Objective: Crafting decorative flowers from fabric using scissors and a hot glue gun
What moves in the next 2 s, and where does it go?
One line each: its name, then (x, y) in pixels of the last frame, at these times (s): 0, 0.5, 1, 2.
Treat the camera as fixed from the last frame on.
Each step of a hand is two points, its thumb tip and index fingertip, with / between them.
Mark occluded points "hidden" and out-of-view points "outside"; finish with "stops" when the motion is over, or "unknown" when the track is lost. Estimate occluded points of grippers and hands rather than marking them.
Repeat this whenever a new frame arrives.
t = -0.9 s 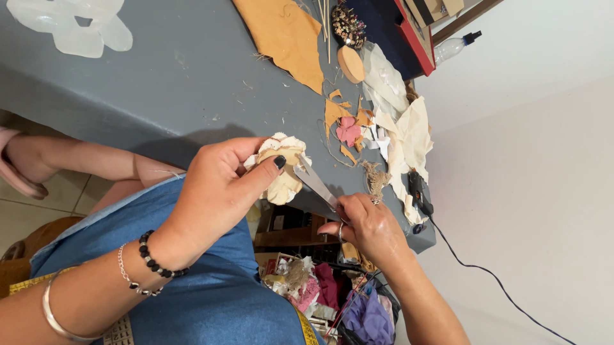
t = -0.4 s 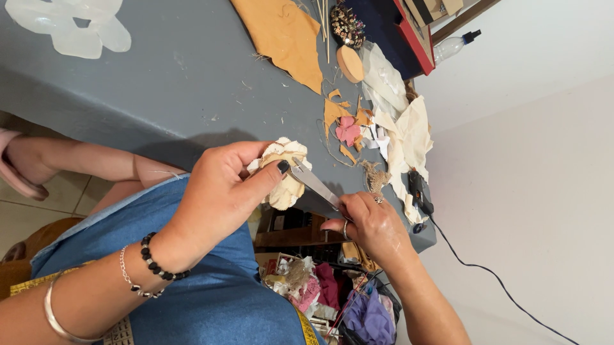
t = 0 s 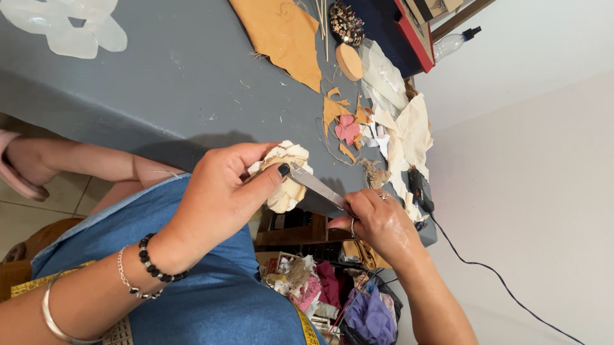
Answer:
cream fabric flower: (283, 175) (288, 180) (294, 198) (283, 218)
large silver scissors: (336, 200) (362, 159) (352, 134) (352, 134)
left hand: (282, 167)/(301, 156) (284, 174)/(290, 155) (289, 195)/(291, 175) (280, 212)/(285, 204)
right hand: (331, 224)/(351, 204) (352, 197)/(369, 182) (307, 218)/(311, 177) (294, 211)/(294, 208)

